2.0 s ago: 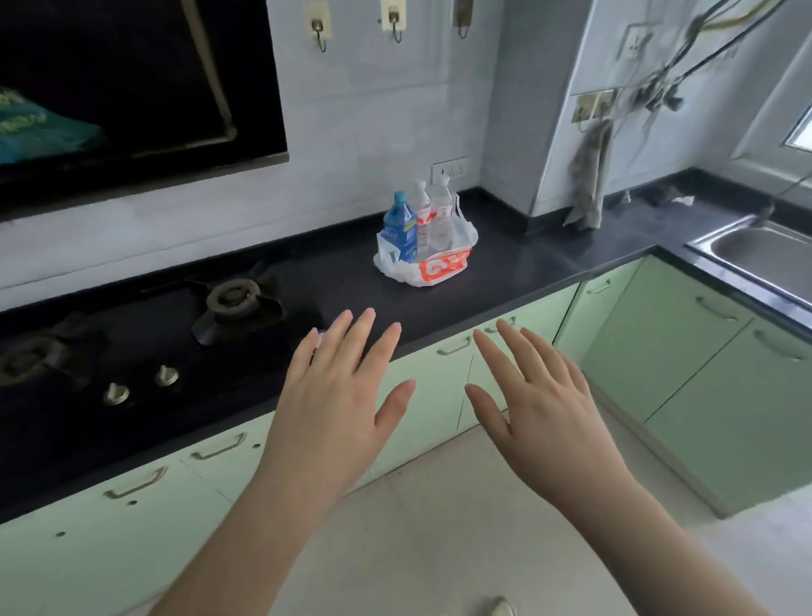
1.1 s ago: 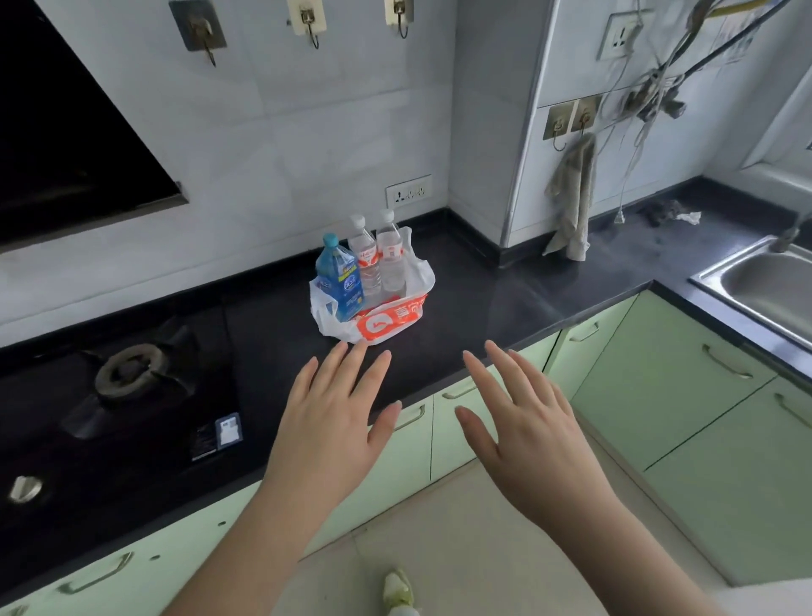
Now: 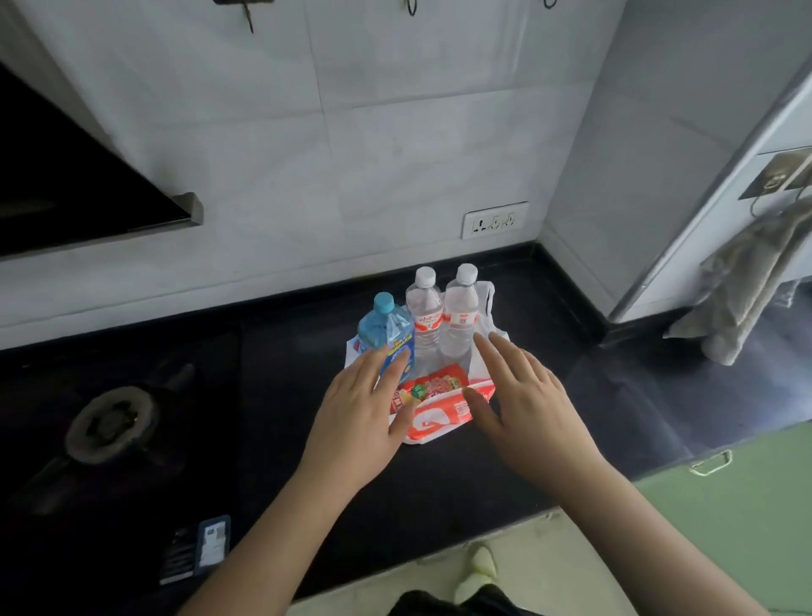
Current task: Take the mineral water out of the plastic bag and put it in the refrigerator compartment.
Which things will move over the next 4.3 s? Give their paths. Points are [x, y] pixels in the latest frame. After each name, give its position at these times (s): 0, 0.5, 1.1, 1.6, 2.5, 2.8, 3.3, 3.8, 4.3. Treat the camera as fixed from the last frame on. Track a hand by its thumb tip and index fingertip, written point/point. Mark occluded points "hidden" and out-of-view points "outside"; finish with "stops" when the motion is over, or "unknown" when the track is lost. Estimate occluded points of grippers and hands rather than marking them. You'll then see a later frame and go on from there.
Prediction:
clear water bottle with white cap: [425, 318] [425, 318] [430, 320] [440, 332] [449, 359] [439, 343] [429, 353] [344, 467] [251, 602]
clear water bottle with white cap: [459, 314] [459, 314] [459, 309] [474, 319] [486, 315] [496, 297] [524, 308] [448, 435] [382, 514]
left hand: [419, 401]/[402, 351] [463, 325]/[444, 280] [439, 298]/[426, 261] [455, 309]/[443, 293] [473, 361]/[458, 324] [474, 331]/[449, 306] [450, 330]/[409, 304] [332, 474]/[319, 426] outside/[193, 569]
right hand: [465, 387]/[478, 329] [479, 323]/[489, 284] [454, 317]/[465, 275] [466, 317]/[483, 293] [484, 314]/[493, 287] [496, 301]/[508, 269] [530, 309]/[531, 274] [452, 453]/[443, 396] [380, 558]/[364, 472]

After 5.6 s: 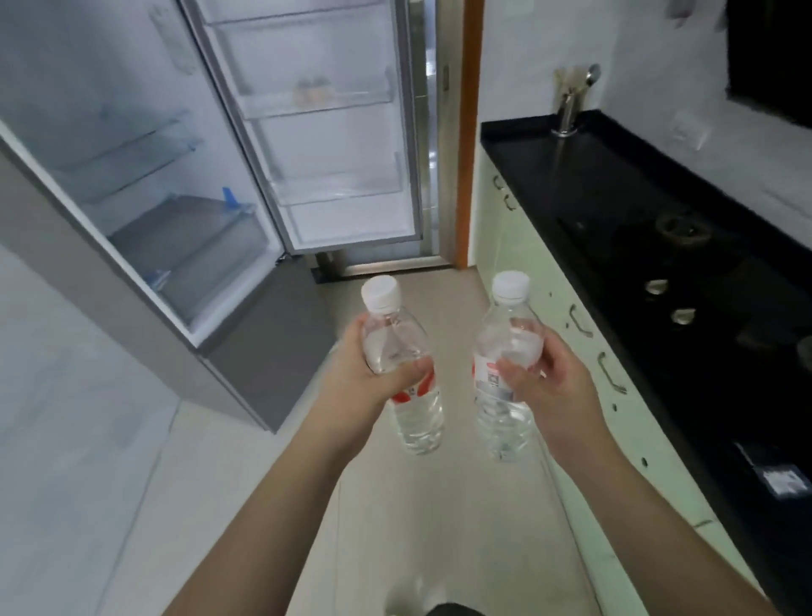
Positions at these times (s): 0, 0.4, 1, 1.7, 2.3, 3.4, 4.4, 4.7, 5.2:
clear water bottle with white cap: [405, 372] [250, 303] [245, 186] [133, 145] [87, 91] [54, 93] [35, 93] stops
clear water bottle with white cap: [506, 371] [321, 284] [305, 157] [174, 118] [123, 72] [89, 81] [66, 81] stops
left hand: [427, 366]/[400, 322] [266, 292]/[248, 269] [256, 179]/[233, 173] [146, 141]/[116, 132] [94, 78]/[51, 73] [87, 113]/[25, 106] [67, 119]/[33, 112] [75, 122]/[48, 114] [102, 150]/[83, 151]
right hand: [499, 361]/[507, 323] [323, 285]/[338, 258] [304, 171]/[303, 154] [172, 125]/[174, 116] [120, 72]/[119, 66] [96, 108]/[98, 93] [86, 117]/[96, 106] [95, 110]/[102, 107] [126, 136]/[125, 131]

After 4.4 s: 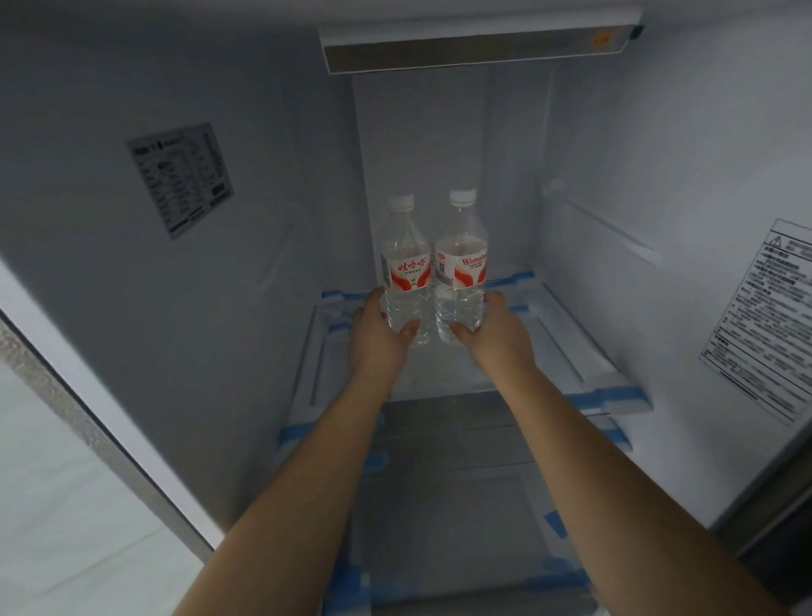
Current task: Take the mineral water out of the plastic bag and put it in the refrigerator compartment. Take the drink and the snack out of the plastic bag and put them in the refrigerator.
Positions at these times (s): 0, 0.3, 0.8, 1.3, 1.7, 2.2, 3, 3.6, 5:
left hand: [419, 318]/[390, 290] [411, 348]/[391, 317] [390, 448]/[373, 414] outside/[342, 554] outside unknown
right hand: [448, 322]/[480, 302] [460, 332]/[482, 319] [457, 429]/[471, 401] outside/[460, 580] outside unknown

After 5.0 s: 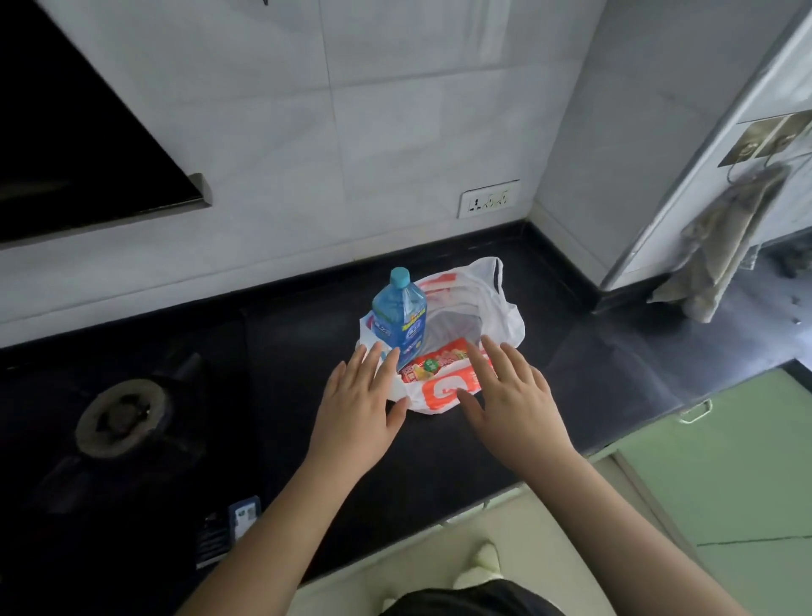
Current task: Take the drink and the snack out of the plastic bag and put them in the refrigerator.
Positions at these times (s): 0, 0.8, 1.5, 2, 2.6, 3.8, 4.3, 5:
blue drink bottle: [398, 320] [402, 312] [398, 315] [407, 301] [369, 265] [276, 446] [311, 520] outside
red snack packet: [435, 362] [435, 362] [431, 368] [442, 354] [460, 291] [429, 383] [418, 402] outside
left hand: [406, 398]/[391, 348] [419, 334]/[380, 300] [422, 333]/[382, 307] [422, 322]/[389, 292] [396, 286]/[354, 257] [303, 464]/[265, 418] [345, 525]/[280, 506] outside
right hand: [456, 386]/[468, 337] [454, 342]/[443, 323] [452, 371]/[437, 342] [458, 342]/[456, 332] [480, 300]/[482, 292] [441, 383]/[434, 371] [425, 393]/[414, 383] outside

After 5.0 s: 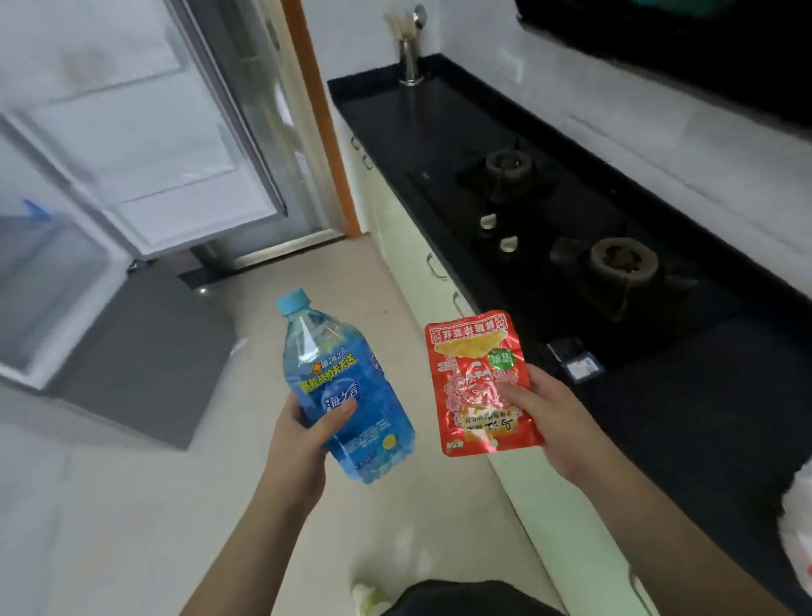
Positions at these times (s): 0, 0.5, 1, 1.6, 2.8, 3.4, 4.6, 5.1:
blue drink bottle: [346, 391] [44, 426] [50, 340] outside outside outside outside outside
red snack packet: [482, 384] [206, 360] [168, 279] [92, 245] outside outside outside outside
left hand: [354, 404]/[349, 375] [53, 432]/[72, 407] [64, 342]/[61, 338] outside outside outside outside outside
right hand: [495, 382]/[491, 369] [216, 357]/[212, 347] [175, 271]/[173, 269] [98, 238]/[98, 242] outside/[2, 210] outside outside outside

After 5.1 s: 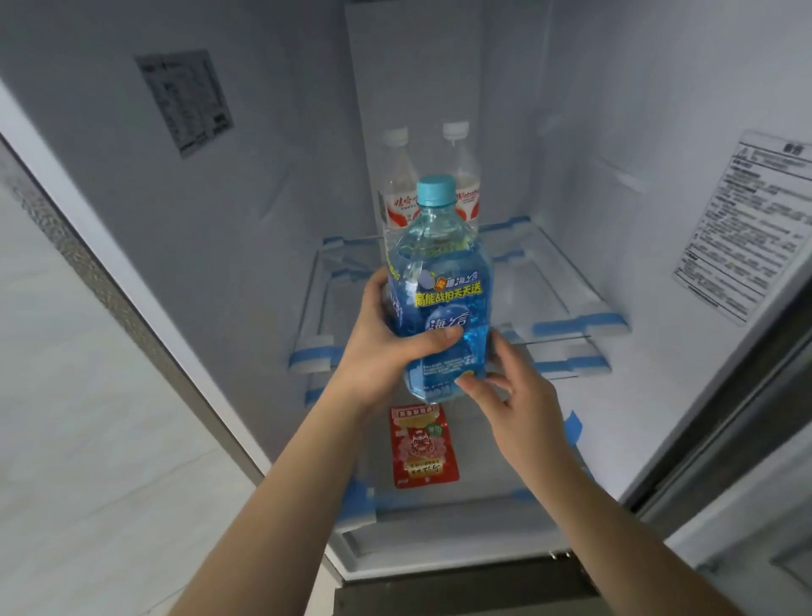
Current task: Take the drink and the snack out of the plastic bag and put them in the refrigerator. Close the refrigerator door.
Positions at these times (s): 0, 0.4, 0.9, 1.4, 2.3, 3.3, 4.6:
blue drink bottle: [439, 298] [431, 265] [431, 252] [431, 239] stops
refrigerator door: [768, 552] [768, 552] [768, 552] [768, 552] [768, 552] [768, 552] outside
left hand: [457, 339]/[416, 282] [443, 293]/[414, 251] [438, 277]/[411, 237] [433, 262]/[396, 228] [430, 329]/[406, 283] outside/[534, 546] outside
right hand: [459, 376]/[472, 326] [439, 326]/[449, 295] [440, 308]/[453, 278] [439, 292]/[459, 268] [462, 348]/[474, 300] outside outside

